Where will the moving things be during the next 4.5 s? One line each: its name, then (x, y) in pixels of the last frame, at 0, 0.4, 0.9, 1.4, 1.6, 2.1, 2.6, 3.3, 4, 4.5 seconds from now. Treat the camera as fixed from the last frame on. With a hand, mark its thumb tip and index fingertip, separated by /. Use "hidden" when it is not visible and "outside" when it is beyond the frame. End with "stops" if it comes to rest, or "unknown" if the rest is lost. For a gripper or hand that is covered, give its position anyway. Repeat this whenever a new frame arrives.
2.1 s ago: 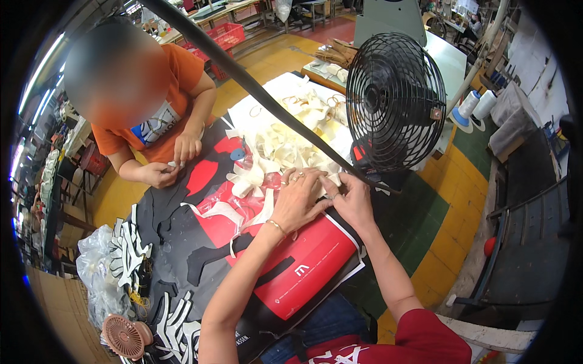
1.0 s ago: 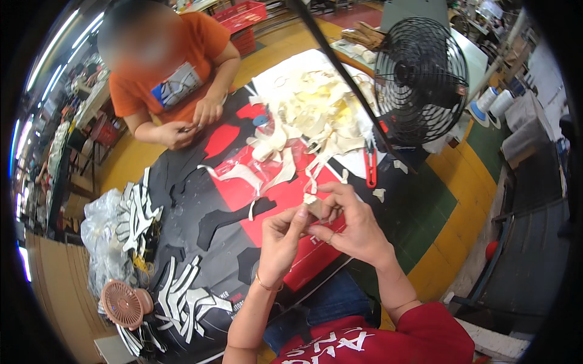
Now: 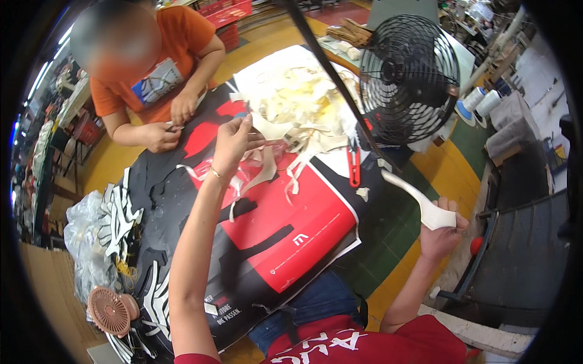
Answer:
white curved fabric piece: (269, 127) (240, 143) stops
white curved fabric piece: (435, 216) (335, 224) (268, 243) (353, 231) (354, 233) (235, 267) (232, 265) (230, 264) (232, 265) (246, 278)
white curved fabric piece: hidden hidden hidden (211, 267) (148, 300) (246, 288) (244, 291) (245, 289) (248, 286) (232, 293)
left hand: (252, 117)/(257, 121) (331, 237)/(330, 221) (270, 242)/(281, 235) (180, 268)/(188, 260) (126, 295)/(127, 285) (259, 271)/(257, 258) (252, 271)/(250, 257) (255, 271)/(252, 258) (258, 271)/(254, 262) (235, 277)/(239, 274)
right hand: (455, 212)/(449, 220) (336, 225)/(334, 227) (288, 235)/(288, 238) (398, 196)/(392, 214) (396, 198)/(387, 216) (263, 260)/(264, 260) (259, 264)/(258, 259) (260, 264)/(259, 258) (265, 268)/(265, 263) (285, 272)/(283, 273)

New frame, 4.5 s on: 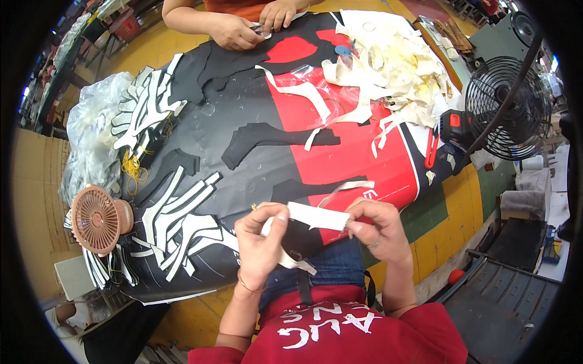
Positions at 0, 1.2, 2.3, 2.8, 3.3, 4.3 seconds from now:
white curved fabric piece: (301, 214) (297, 114) stops
white curved fabric piece: (332, 220) (425, 201) (323, 216) (407, 144) (415, 139) (415, 139)
white curved fabric piece: (272, 232) (278, 174) (277, 226) (278, 220) (289, 216) (278, 214)
left hand: (284, 214)/(289, 211) (303, 164)/(290, 142) (288, 191)/(289, 185) (252, 200)/(278, 184) (291, 237)/(253, 190) (288, 236)/(289, 230)
right hand: (351, 225)/(346, 225) (448, 198)/(436, 202) (336, 208)/(346, 193) (416, 153)/(436, 141) (313, 212)/(306, 205) (299, 239)/(299, 223)

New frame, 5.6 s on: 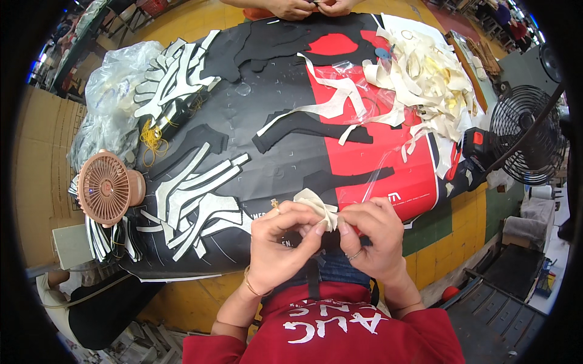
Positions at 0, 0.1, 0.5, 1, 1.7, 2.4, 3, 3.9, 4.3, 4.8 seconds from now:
white curved fabric piece: (328, 217) (336, 204) (402, 143) (419, 136) stops
white curved fabric piece: hidden hidden hidden (331, 214) (425, 160) stops
white curved fabric piece: (312, 206) (308, 219) (146, 222) (321, 210) (192, 160) (252, 216) (365, 175) (401, 253) (364, 230) (340, 188)
black curved fabric piece: (317, 181) (317, 181) (317, 181) (317, 181) (317, 181) (340, 134) stops
black curved fabric piece: hidden hidden (204, 137) (204, 137) (204, 137) (204, 137) (208, 134) (327, 201) (336, 181) (336, 181)
left hand: (320, 228)/(320, 222) (295, 232)/(297, 226) (134, 243)/(136, 220) (322, 221)/(327, 216) (148, 192)/(161, 183) (234, 225)/(235, 223) (209, 139)/(198, 123) (300, 186)/(298, 173) (336, 237)/(341, 217) (322, 196)/(319, 185)
right hand: (340, 224)/(341, 218) (353, 211)/(355, 205) (424, 155)/(427, 155) (322, 223)/(324, 205) (437, 152)/(461, 143) (338, 182)/(351, 142) (365, 177)/(358, 175) (381, 252)/(393, 241) (355, 232)/(358, 211) (350, 193)/(362, 173)

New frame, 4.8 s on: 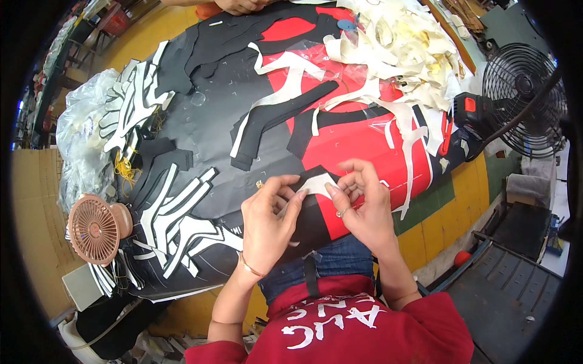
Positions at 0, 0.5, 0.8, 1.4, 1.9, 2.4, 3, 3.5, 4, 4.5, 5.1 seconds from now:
white curved fabric piece: (319, 185) (317, 183) (318, 183) (320, 182) (322, 183) (318, 178) (323, 182) (332, 180) (359, 170) stops
black curved fabric piece: (315, 175) (318, 180) (319, 180) (321, 181) (323, 183) (318, 178) (324, 182) (334, 179) (360, 168) stops
left hand: (301, 196)/(296, 185) (302, 196)/(301, 192) (302, 199)/(306, 187) (303, 198)/(310, 184) (304, 199)/(309, 184) (299, 206)/(303, 183) (287, 217)/(283, 211) (289, 217)/(282, 208) (292, 235)/(276, 215) (278, 214)/(276, 222) (278, 211)/(274, 219)
right hand: (330, 188)/(341, 164) (330, 183)/(345, 156) (330, 183)/(347, 155) (340, 188)/(356, 156) (349, 190)/(364, 167) (313, 223)/(311, 187) (317, 223)/(310, 192) (294, 241)/(294, 206) (318, 224)/(321, 187) unknown

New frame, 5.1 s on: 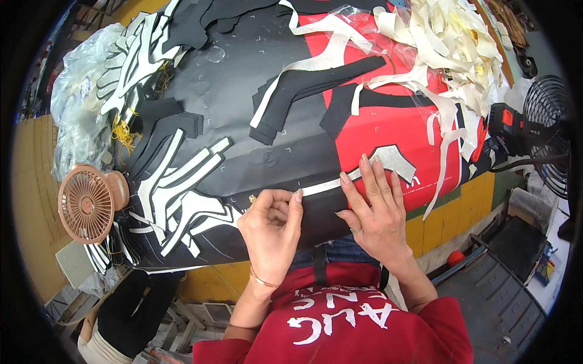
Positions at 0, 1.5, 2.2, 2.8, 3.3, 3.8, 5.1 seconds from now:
white curved fabric piece: (449, 137) (449, 137) (449, 137) (440, 147) (383, 238) (360, 164) (362, 157)
black curved fabric piece: (159, 110) (154, 113) (182, 182) (364, 156) (357, 150) (357, 150) (360, 154)
left hand: (296, 193)/(291, 201) (146, 143)/(130, 124) (143, 175)/(141, 150) (339, 205)/(335, 159) (364, 242)/(367, 215) (341, 171)/(333, 159) (344, 177)/(345, 159)
right hand: (337, 212)/(341, 175) (320, 190)/(318, 167) (414, 178)/(424, 162) (456, 146)/(455, 141) (411, 233)/(421, 221) (383, 163)/(386, 154) (380, 156)/(406, 146)

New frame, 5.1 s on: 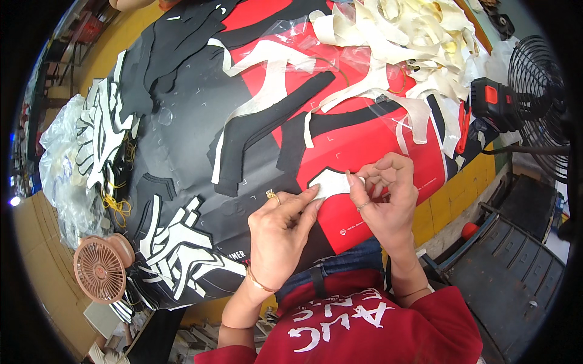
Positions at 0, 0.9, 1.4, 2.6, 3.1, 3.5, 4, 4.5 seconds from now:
white curved fabric piece: (331, 183) (333, 184) (324, 185) (328, 192) (335, 191) (346, 200) (352, 197) (339, 189)
black curved fabric piece: (330, 178) (332, 180) (323, 181) (326, 187) (329, 189) (341, 199) (350, 192) (337, 183)
left hand: (317, 206)/(314, 187) (314, 204)/(312, 186) (300, 219)/(296, 202) (311, 219)/(298, 196) (321, 217)/(323, 205) (319, 218)/(323, 206) (338, 217)/(331, 204) (321, 204)/(313, 202)
right hand: (351, 176)/(375, 162) (363, 180)/(375, 176) (320, 225)/(322, 180) (325, 211)/(329, 202) (347, 192)/(348, 182) (345, 204)/(357, 186) (369, 231)/(359, 224) (349, 217)/(331, 196)

